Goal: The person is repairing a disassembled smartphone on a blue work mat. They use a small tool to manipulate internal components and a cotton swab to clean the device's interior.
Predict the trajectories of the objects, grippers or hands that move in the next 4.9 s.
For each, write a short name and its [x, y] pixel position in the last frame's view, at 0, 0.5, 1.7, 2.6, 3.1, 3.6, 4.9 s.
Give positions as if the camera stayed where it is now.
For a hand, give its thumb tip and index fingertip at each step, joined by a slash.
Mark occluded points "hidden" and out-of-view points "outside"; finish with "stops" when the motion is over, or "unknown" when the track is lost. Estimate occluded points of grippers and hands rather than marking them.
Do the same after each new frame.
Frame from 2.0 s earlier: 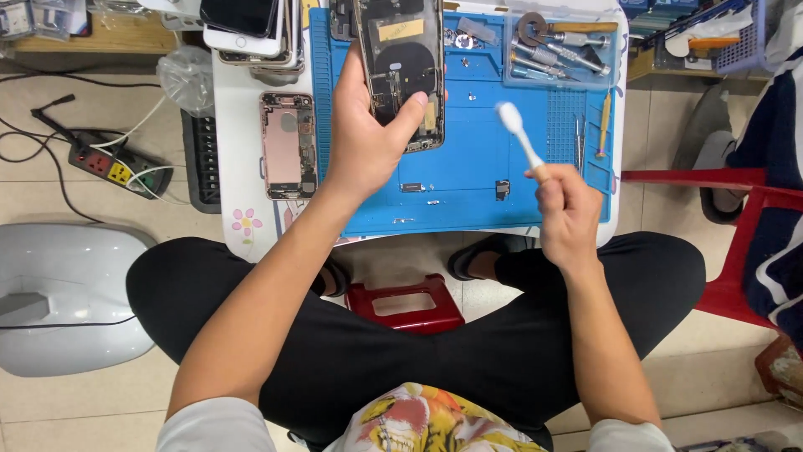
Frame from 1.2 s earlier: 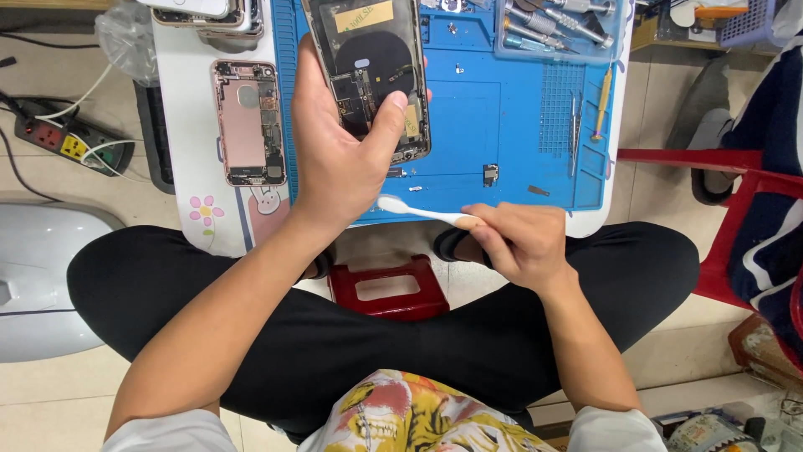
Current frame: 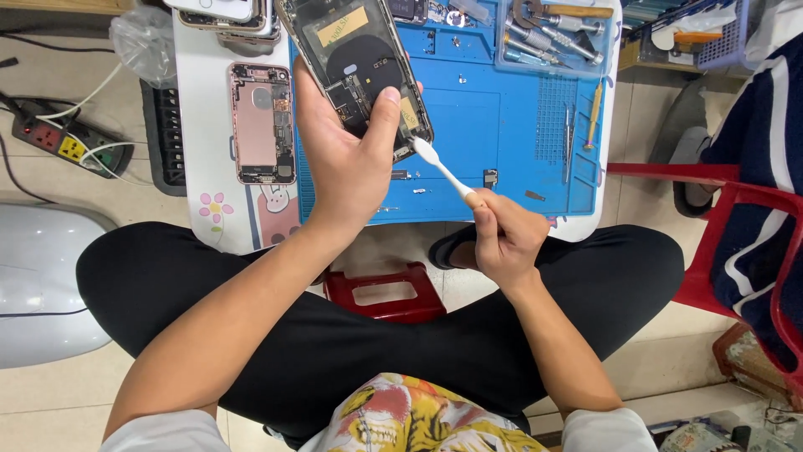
opened phone chassis with black charging coil: [358, 68] [357, 66] [345, 63] [322, 16] [431, 82] [426, 82] [420, 89]
white toothbrush: [460, 187] [480, 183] [483, 175] [386, 126] [322, 93] stops
small flat black pry tool: [534, 196] [534, 196] [534, 196] [534, 196] [537, 196] [529, 199] [439, 140]
left hand: [389, 85]/[331, 30] [383, 81]/[322, 26] [376, 77]/[299, 10] [336, 41]/outside [444, 106]/[434, 59] [435, 104]/[432, 65] [426, 103]/[416, 70]
right hand: [483, 206]/[466, 198] [498, 204]/[480, 191] [501, 200]/[491, 194] [343, 108]/[349, 96] [539, 201]/[542, 197] [534, 202]/[540, 207] [450, 140]/[445, 142]

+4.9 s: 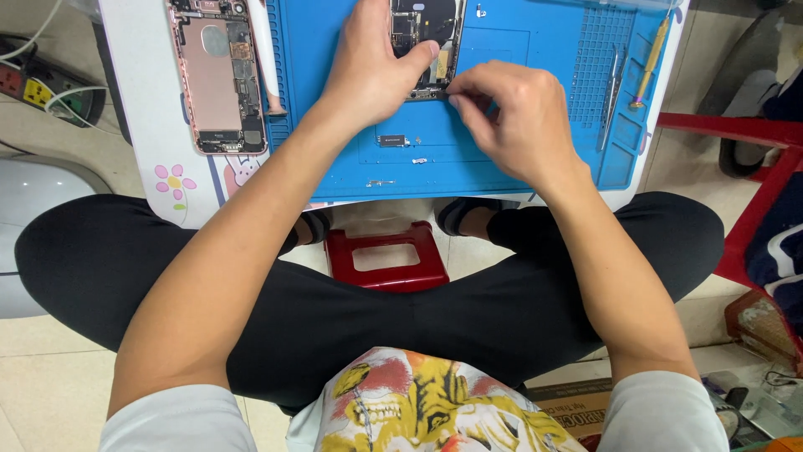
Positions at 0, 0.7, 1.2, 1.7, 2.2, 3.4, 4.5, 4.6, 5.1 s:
small flat black pry tool: [447, 95] [433, 94] [428, 95] [426, 98] [421, 100] [416, 99] [410, 98] stops
right hand: [460, 95]/[454, 98] [451, 86]/[452, 94] [450, 81]/[452, 95] [447, 86]/[448, 97] [450, 87]/[446, 98] [445, 87]/[442, 95] [436, 87]/[433, 95] [439, 88]/[435, 93] [434, 83]/[437, 97]

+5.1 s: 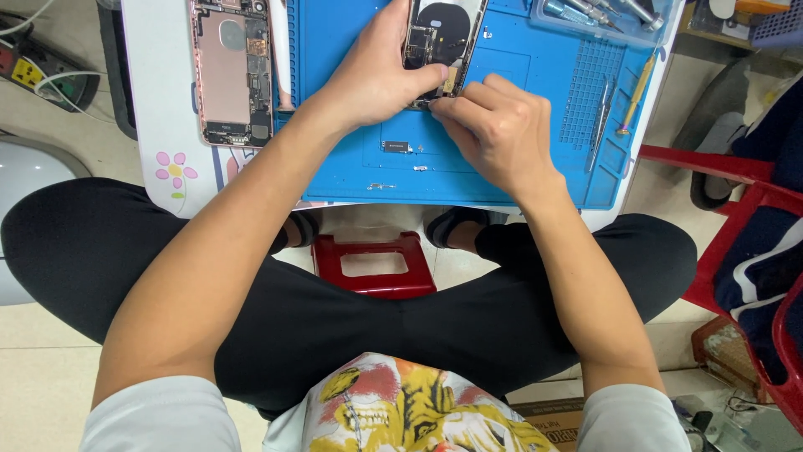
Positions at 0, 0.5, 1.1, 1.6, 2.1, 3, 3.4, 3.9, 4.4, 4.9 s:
small flat black pry tool: [427, 105] [427, 106] [425, 105] [425, 108] [429, 107] [428, 108] [426, 108] [436, 104] [535, 96] [596, 100]
right hand: [441, 96]/[443, 110] [441, 97]/[442, 108] [439, 98]/[441, 109] [437, 101]/[436, 109] [442, 99]/[441, 109] [440, 102]/[440, 110] [437, 102]/[439, 111] [444, 99]/[443, 108] [543, 102]/[544, 82] [600, 114]/[605, 83]

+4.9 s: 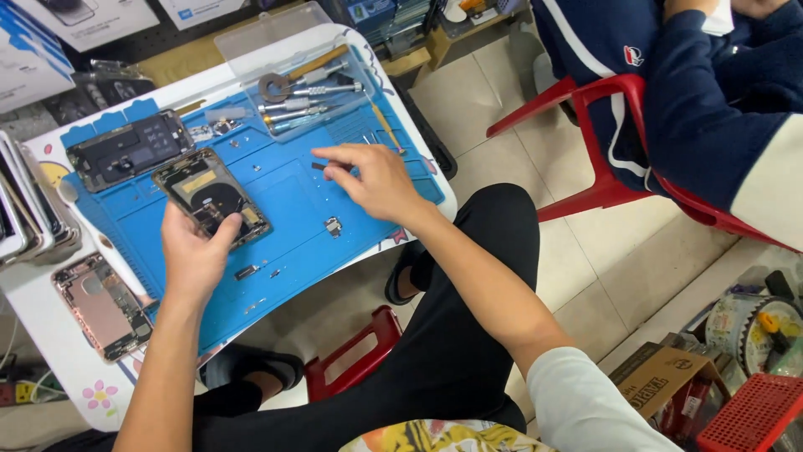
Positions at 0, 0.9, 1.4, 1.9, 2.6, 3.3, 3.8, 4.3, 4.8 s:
opened phone chassis with black charging coil: [212, 202] [196, 214] [202, 218] [215, 235] [207, 240] [208, 221] [222, 211] [225, 201] [228, 199]
small flat black pry tool: [320, 166] hidden hidden hidden [311, 164] [298, 157] [253, 226] [250, 245] [246, 241]
left hand: [236, 218]/[211, 189] [213, 238]/[188, 220] [228, 240]/[204, 218] [219, 266]/[201, 245] [223, 261]/[206, 244] [219, 232]/[209, 217] [238, 220]/[222, 208] [239, 212]/[223, 193] [236, 211]/[231, 195]
right hand: [331, 170]/[314, 155] [310, 154]/[317, 176] [298, 161]/[304, 174] [306, 174]/[308, 178] [323, 167]/[308, 164] [304, 157]/[298, 157] [256, 223]/[264, 224] [256, 241]/[262, 241] [252, 240]/[255, 242]

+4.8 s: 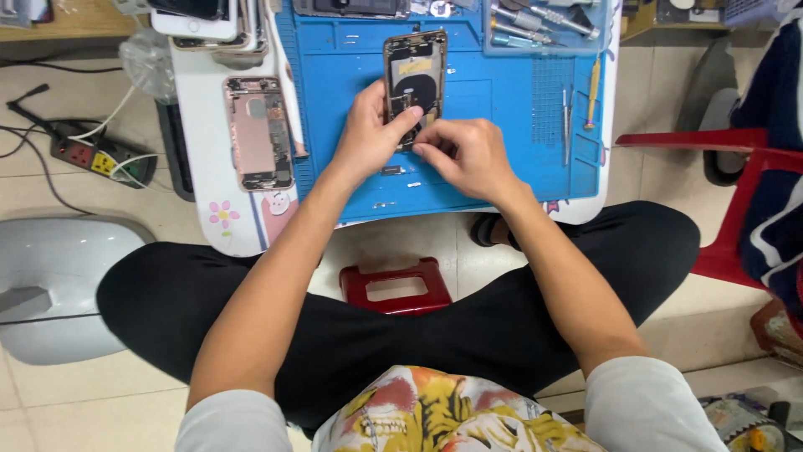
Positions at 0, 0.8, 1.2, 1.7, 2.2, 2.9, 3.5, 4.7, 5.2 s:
opened phone chassis with black charging coil: [415, 90] [414, 90] [414, 91] [416, 90] [414, 92] [406, 91] [394, 85] stops
left hand: [419, 108]/[418, 87] [418, 107]/[417, 84] [418, 105]/[419, 82] [418, 107]/[421, 85] [417, 106]/[419, 86] [413, 100]/[413, 78] [402, 89]/[395, 70] [405, 98]/[398, 83] [408, 101]/[403, 82]

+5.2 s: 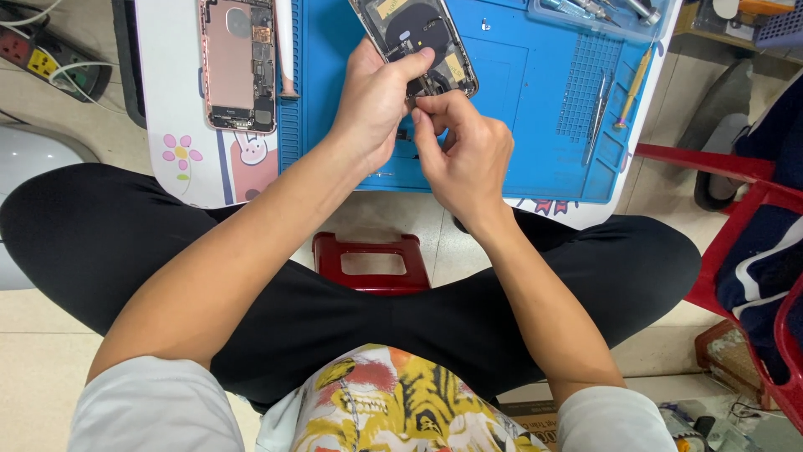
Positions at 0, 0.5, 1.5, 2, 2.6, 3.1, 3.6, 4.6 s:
opened phone chassis with black charging coil: [414, 35] [417, 40] [458, 62] [465, 65] [462, 56] [472, 76] [479, 102] [418, 80]
small flat black pry tool: [413, 105] [412, 105] [433, 91] [438, 89] [438, 105] [445, 90] [473, 90] [524, 89]
left hand: [431, 53]/[429, 29] [417, 36]/[423, 27] [411, 30]/[468, 19] [421, 36]/[480, 33] [416, 27]/[482, 37] [434, 50]/[488, 52] [449, 61]/[494, 78] [448, 85]/[464, 46]
right hand: [423, 112]/[422, 112] [421, 110]/[419, 111] [441, 99]/[438, 96] [447, 97]/[444, 99] [450, 111]/[447, 112] [454, 96]/[451, 96] [523, 66]/[521, 53] [532, 92]/[527, 90]

